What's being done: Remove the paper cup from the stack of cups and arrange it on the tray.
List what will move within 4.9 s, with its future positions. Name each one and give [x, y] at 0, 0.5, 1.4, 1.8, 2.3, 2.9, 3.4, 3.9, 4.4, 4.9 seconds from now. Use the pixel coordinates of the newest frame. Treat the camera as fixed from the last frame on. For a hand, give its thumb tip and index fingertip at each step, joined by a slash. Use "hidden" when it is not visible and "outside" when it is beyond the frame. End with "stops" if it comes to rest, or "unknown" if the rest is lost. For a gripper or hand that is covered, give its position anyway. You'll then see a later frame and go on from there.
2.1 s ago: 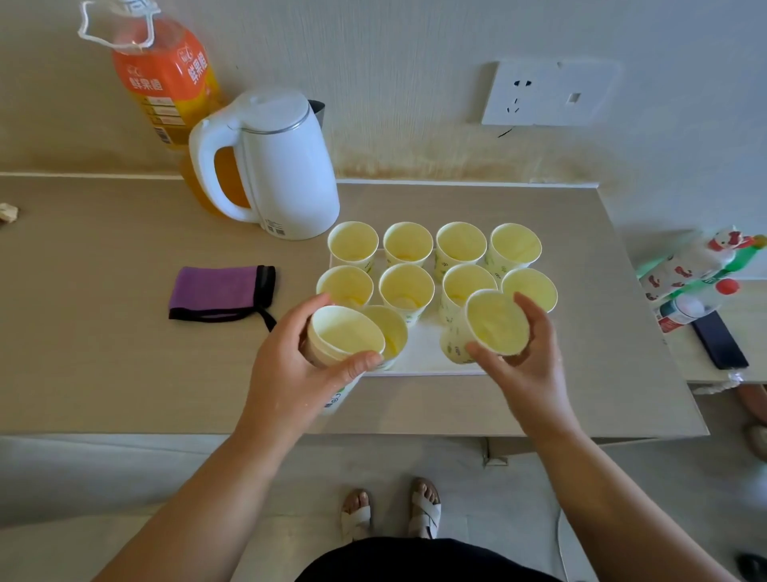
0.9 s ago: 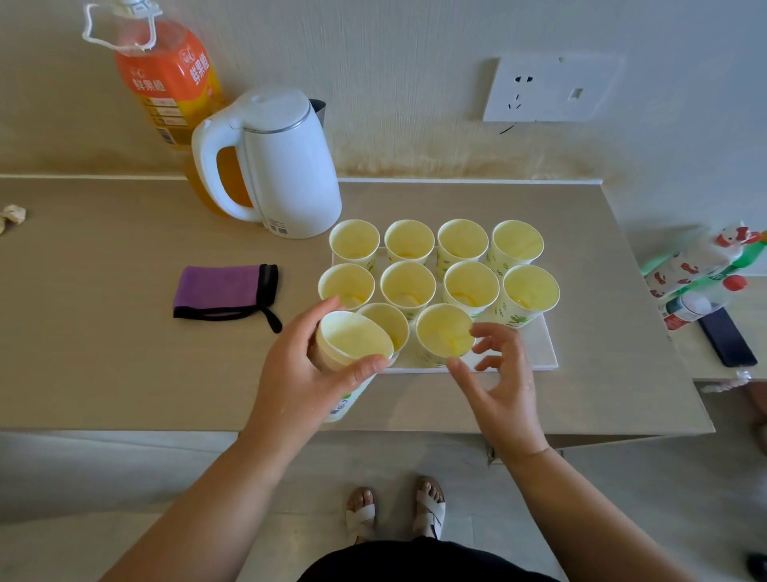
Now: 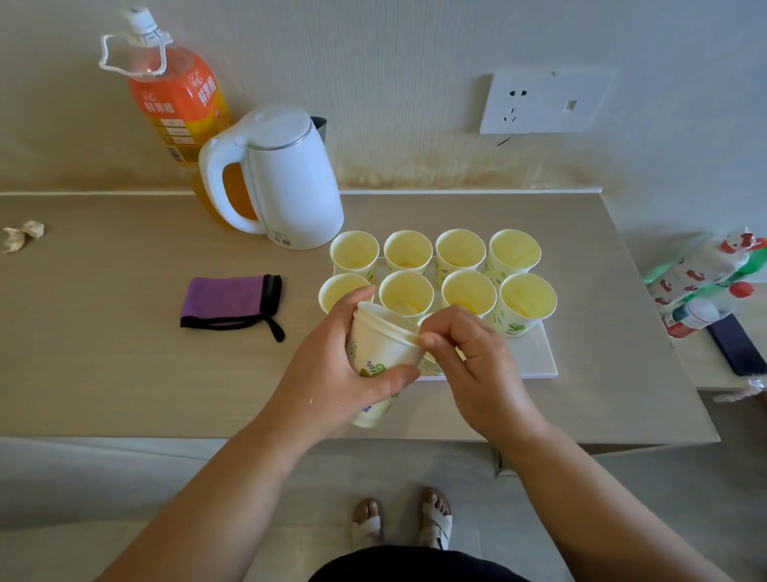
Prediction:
paper cup with green print: [387, 326] [385, 320] [398, 303] [411, 335] [423, 320] [439, 289] [519, 334] [502, 340] stops
paper cup with green print: [379, 364] [378, 346] [390, 337] [383, 351] [360, 352] [392, 340] [391, 330] [391, 340] [399, 337] [444, 287]
left hand: [422, 378]/[388, 289] [413, 372]/[385, 289] [415, 359]/[386, 257] [429, 395]/[407, 296] [403, 398]/[398, 293] [438, 368]/[412, 273] [422, 363]/[387, 267] [422, 380]/[385, 278] [428, 376]/[390, 276] [450, 319]/[411, 235]
right hand: [420, 328]/[416, 343] [410, 318]/[404, 331] [401, 299]/[405, 316] [396, 318]/[403, 310] [428, 280]/[437, 278] [441, 287]/[406, 269] [493, 357]/[535, 313] [479, 362]/[516, 325] [478, 374]/[522, 326] [443, 333]/[453, 260]

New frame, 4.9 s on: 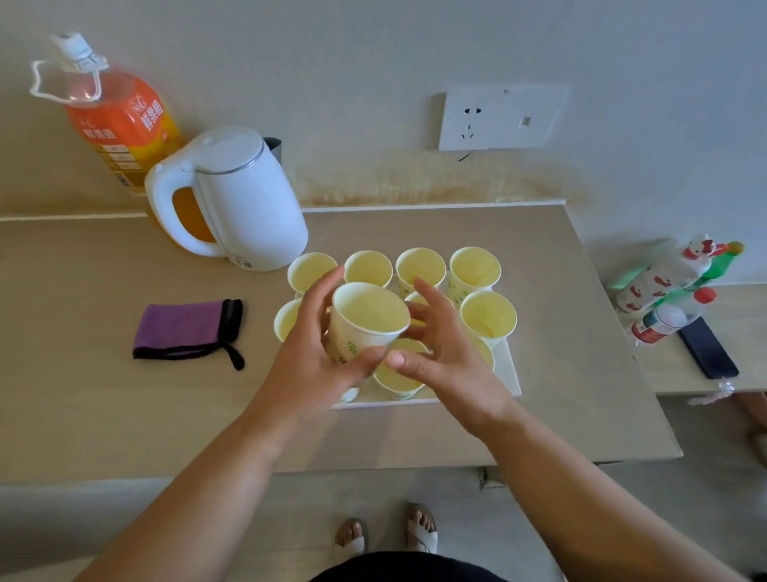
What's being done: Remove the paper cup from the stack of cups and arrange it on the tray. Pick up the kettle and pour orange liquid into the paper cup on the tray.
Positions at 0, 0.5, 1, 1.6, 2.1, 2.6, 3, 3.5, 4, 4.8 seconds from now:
paper cup with green print: [364, 330] [345, 195] [334, 207] [330, 214] stops
white electric kettle: [238, 202] [238, 202] [238, 202] [238, 202] [240, 199] [236, 220] [227, 223] [188, 232] [181, 268] [188, 272]
left hand: [389, 353]/[350, 265] [286, 251]/[278, 261] [269, 291]/[257, 275] [224, 259]/[232, 259] [192, 187]/[177, 177] [191, 217]/[172, 218] [175, 209]/[153, 198] [92, 189]/[89, 181] [85, 224]/[82, 212] [152, 212]/[127, 196]
right hand: [377, 372]/[401, 286] [331, 215]/[354, 159] [321, 221]/[345, 182] [317, 193]/[324, 166] [277, 187]/[268, 189] [273, 204]/[255, 205] [276, 208]/[253, 201] [242, 140]/[193, 127] [191, 201]/[176, 169] [217, 214]/[205, 178]

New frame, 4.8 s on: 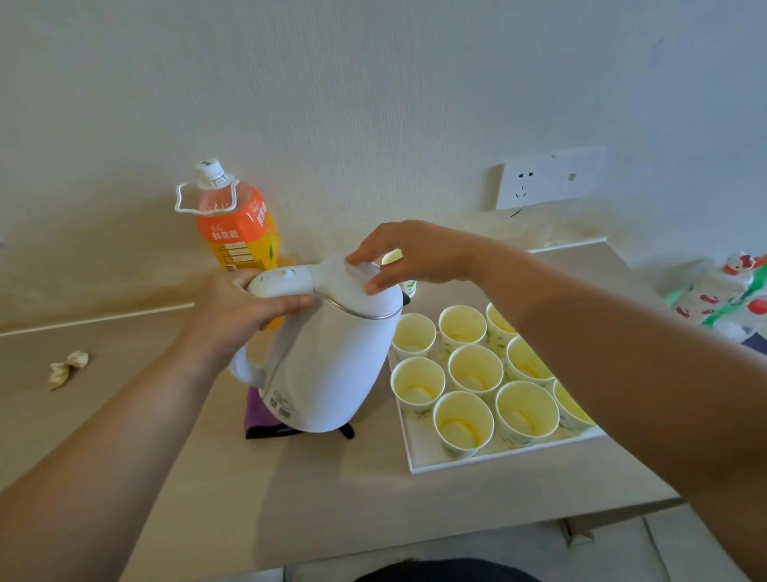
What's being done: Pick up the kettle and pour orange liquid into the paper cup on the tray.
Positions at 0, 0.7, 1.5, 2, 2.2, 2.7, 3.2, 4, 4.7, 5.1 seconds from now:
white electric kettle: [326, 346] [328, 349] [320, 348] [316, 350] [316, 352] [310, 351] [305, 348] stops

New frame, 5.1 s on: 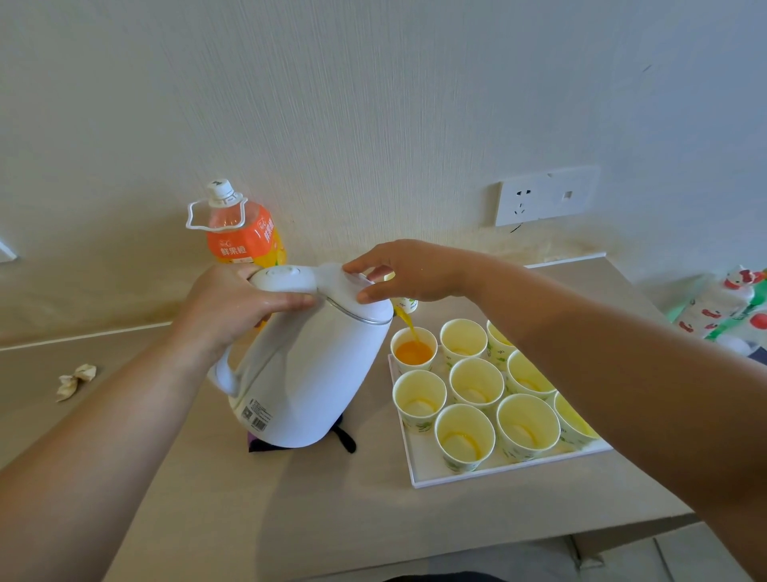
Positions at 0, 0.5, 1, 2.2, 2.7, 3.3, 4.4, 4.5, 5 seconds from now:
white electric kettle: [307, 356] [307, 355] [308, 355] [369, 310] [379, 311] [373, 317] [362, 314] stops
left hand: [316, 295]/[285, 297] [317, 295]/[289, 295] [317, 297]/[288, 296] [374, 250]/[333, 247] [399, 255]/[346, 249] [389, 259]/[344, 255] [383, 258]/[334, 246] [382, 258]/[332, 247] [383, 254]/[328, 243]
right hand: [357, 298]/[342, 270] [358, 301]/[344, 271] [359, 301]/[345, 273] [406, 248]/[394, 225] [425, 255]/[412, 232] [422, 262]/[408, 239] [411, 259]/[398, 236] stops

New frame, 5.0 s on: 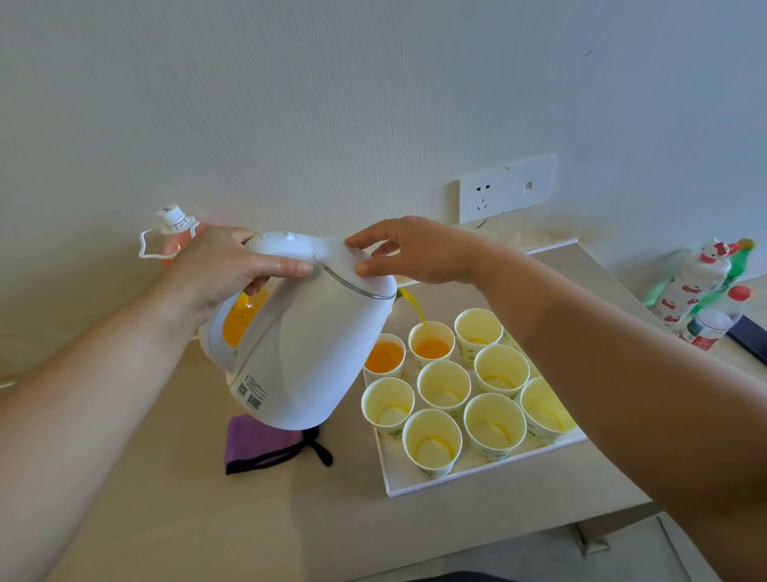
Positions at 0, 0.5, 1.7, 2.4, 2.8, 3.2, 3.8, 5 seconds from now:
white electric kettle: [306, 331] [305, 332] [305, 328] [307, 327] [311, 327] [330, 314] [303, 357] [290, 442]
left hand: [313, 273]/[271, 263] [312, 272]/[270, 262] [314, 267]/[272, 257] [321, 272]/[277, 262] [324, 271]/[278, 269] [331, 259]/[293, 250] [298, 307]/[256, 291] [300, 400]/[273, 363]
right hand: [355, 270]/[343, 246] [356, 271]/[344, 247] [356, 268]/[344, 243] [359, 268]/[347, 243] [364, 268]/[351, 242] [371, 253]/[358, 227] [341, 291]/[325, 258] [338, 381]/[315, 341]

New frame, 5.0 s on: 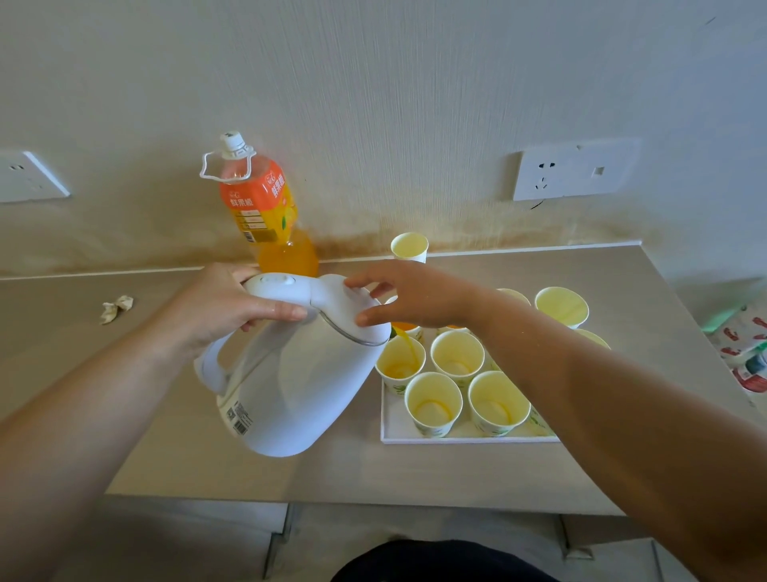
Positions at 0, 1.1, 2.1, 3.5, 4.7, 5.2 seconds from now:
white electric kettle: [300, 364] [282, 368] [274, 365] [264, 356] stops
left hand: [314, 323]/[298, 291] [307, 325]/[273, 295] [282, 314]/[264, 286] [275, 318]/[248, 292] stops
right hand: [354, 322]/[341, 282] [343, 318]/[330, 280] [334, 315]/[324, 273] [329, 308]/[318, 267] stops

